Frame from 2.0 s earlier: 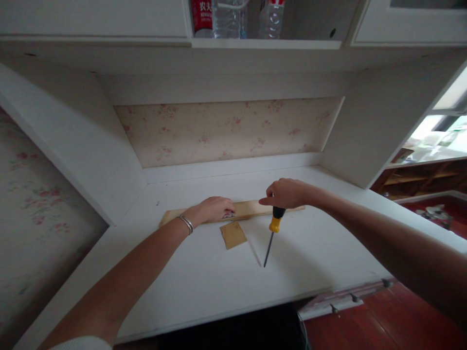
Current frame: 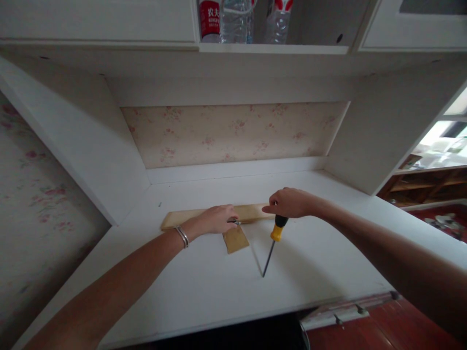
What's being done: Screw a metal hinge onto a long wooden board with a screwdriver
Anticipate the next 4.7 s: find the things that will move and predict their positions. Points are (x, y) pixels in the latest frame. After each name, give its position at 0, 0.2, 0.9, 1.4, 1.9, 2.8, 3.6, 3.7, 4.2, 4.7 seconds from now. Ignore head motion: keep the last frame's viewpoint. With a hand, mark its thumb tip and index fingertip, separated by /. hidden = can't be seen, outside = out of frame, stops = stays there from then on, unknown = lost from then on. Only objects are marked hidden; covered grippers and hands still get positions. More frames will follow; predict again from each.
yellow and black screwdriver: (276, 235) (274, 236) (272, 233) (270, 232) (261, 224) (251, 194) (226, 196) stops
small square wood piece: (236, 240) (236, 240) (236, 240) (236, 240) (236, 240) (236, 240) (234, 253) (224, 251) (132, 222) (145, 219)
small metal screw: hidden hidden hidden hidden (156, 204) (146, 201) stops
left hand: (237, 226)/(238, 223) (240, 227)/(239, 228) (235, 224)/(237, 224) (172, 209)/(172, 209) (158, 205)/(157, 204) (231, 263)/(227, 244) (236, 273)/(227, 252) (225, 271)/(218, 250) (137, 227)/(125, 225) (145, 223)/(141, 218)
right hand: (263, 209)/(277, 215) (262, 209)/(275, 215) (261, 207)/(274, 213) (259, 208)/(275, 215) (254, 202)/(269, 213) (254, 174)/(258, 178) (218, 174)/(228, 181) stops

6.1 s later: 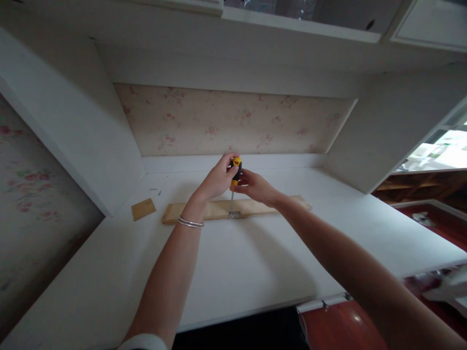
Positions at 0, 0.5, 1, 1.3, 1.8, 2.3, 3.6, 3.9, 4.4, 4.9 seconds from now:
yellow and black screwdriver: (233, 185) (233, 188) (233, 189) (228, 189) (232, 195) stops
left hand: (236, 168)/(240, 157) (240, 169)/(236, 158) (242, 175)/(240, 155) (239, 176)/(230, 159) (242, 186)/(244, 170) (243, 190)/(244, 176) (246, 174)/(242, 164) (244, 174)/(237, 161) (241, 183)/(243, 158) (244, 177)/(241, 161)
right hand: (232, 188)/(231, 176) (257, 216)/(257, 204) (250, 195)/(247, 193) (251, 199)/(250, 201) (256, 202)/(256, 207) stops

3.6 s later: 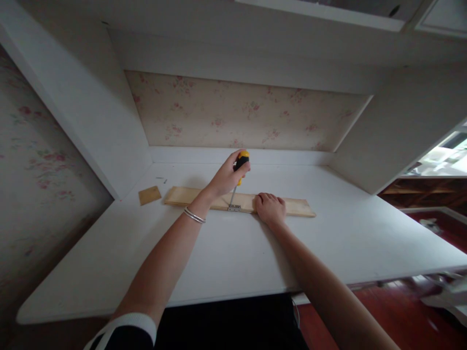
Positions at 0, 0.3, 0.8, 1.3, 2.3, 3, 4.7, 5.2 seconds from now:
left hand: (250, 164)/(247, 155) (248, 165)/(242, 151) (245, 173)/(249, 148) (248, 167)/(247, 151) (249, 166)/(243, 151) (241, 164)/(238, 146) (245, 155)/(234, 150) (235, 172)/(238, 164)

